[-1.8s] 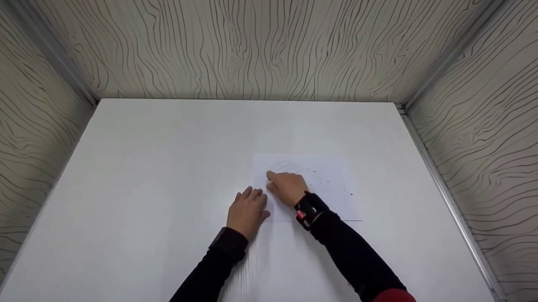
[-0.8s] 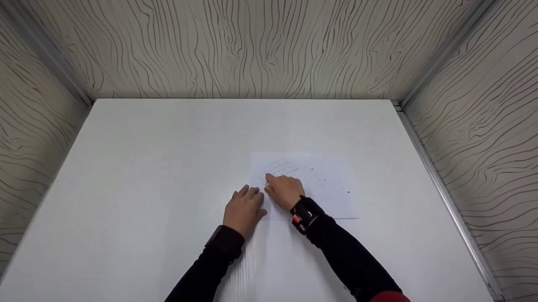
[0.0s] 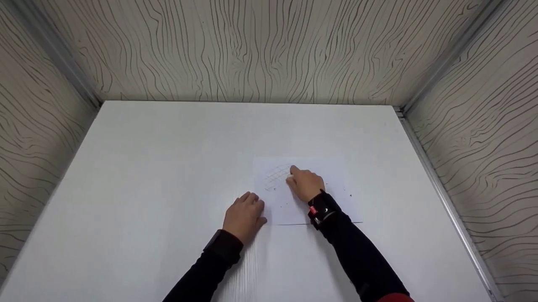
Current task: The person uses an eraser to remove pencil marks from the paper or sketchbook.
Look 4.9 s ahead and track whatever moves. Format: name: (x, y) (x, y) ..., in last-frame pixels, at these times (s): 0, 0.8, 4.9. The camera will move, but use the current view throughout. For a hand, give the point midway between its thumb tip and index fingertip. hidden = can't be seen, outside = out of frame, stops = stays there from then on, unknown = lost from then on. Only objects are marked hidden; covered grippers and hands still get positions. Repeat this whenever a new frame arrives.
small white eraser: (292, 174) (279, 183) hidden
right hand: (297, 185) (285, 193) unknown

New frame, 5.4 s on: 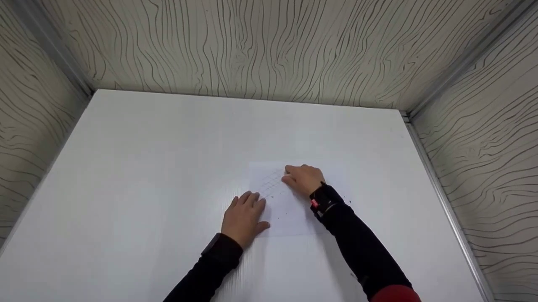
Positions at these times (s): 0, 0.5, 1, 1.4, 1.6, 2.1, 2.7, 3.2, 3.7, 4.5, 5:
small white eraser: (287, 174) (282, 178) (282, 174) (293, 166) (276, 182) (298, 175) (326, 190) (310, 189) (311, 186) (278, 189) (269, 193)
left hand: (273, 220) (273, 219) (273, 220) (274, 218) (274, 219) (273, 220) (270, 222) (270, 222) (270, 222) (268, 223) (268, 230)
right hand: (295, 185) (291, 186) (292, 184) (297, 178) (286, 191) (302, 189) (329, 203) (316, 199) (318, 197) (283, 199) (275, 203)

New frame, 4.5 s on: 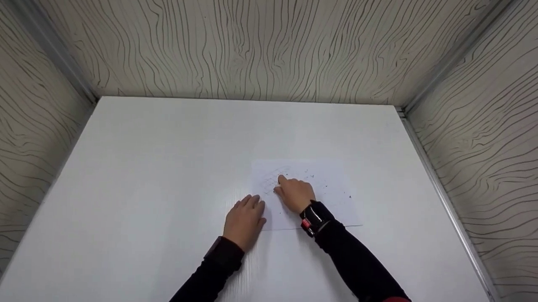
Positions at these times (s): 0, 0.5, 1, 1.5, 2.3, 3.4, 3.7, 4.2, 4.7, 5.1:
small white eraser: (279, 185) (271, 189) (270, 183) (270, 181) (272, 193) (285, 182) (274, 190) (279, 181) (282, 174) (285, 172)
right hand: (284, 194) (277, 199) (276, 193) (275, 191) (278, 199) (289, 191) (282, 195) (284, 189) (286, 184) (290, 181)

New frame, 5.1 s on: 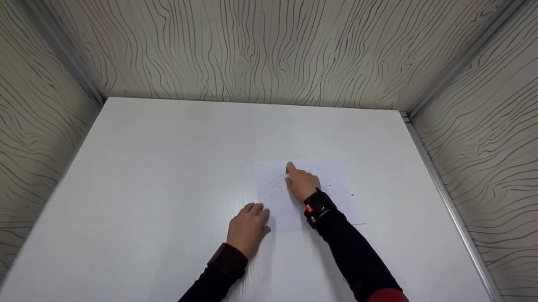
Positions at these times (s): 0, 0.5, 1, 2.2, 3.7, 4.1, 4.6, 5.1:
small white eraser: (288, 175) (291, 179) (278, 182) (268, 189) (264, 181) (267, 170) stops
right hand: (293, 184) (295, 189) (284, 192) (277, 197) (272, 188) (272, 182) stops

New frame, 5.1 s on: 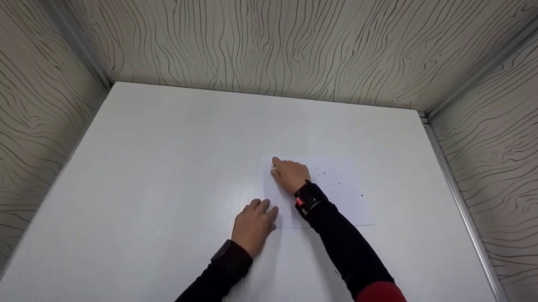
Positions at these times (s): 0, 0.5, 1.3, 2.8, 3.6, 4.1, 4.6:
small white eraser: (274, 168) (278, 170) (283, 165) (285, 161) (288, 158) (285, 157) (286, 167)
left hand: (282, 224) (281, 224) (282, 223) (286, 213) stops
right hand: (281, 178) (284, 180) (289, 175) (289, 172) (291, 170) (289, 170) (291, 176)

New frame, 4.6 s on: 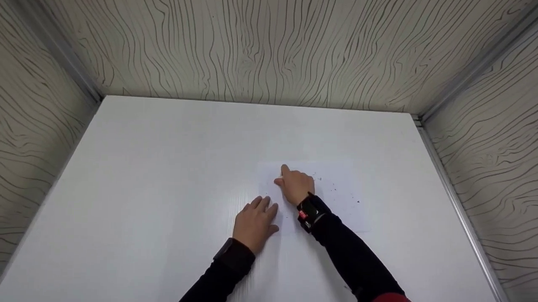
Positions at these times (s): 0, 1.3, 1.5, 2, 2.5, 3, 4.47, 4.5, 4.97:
small white eraser: (282, 176) (284, 176) (289, 167) (292, 170) (313, 168) (302, 180) (292, 170) stops
white sheet of paper: (313, 196) (313, 196) (313, 196) (313, 196) (311, 198) (308, 210) stops
right hand: (287, 186) (290, 185) (293, 179) (296, 180) (317, 177) (304, 190) (298, 180) stops

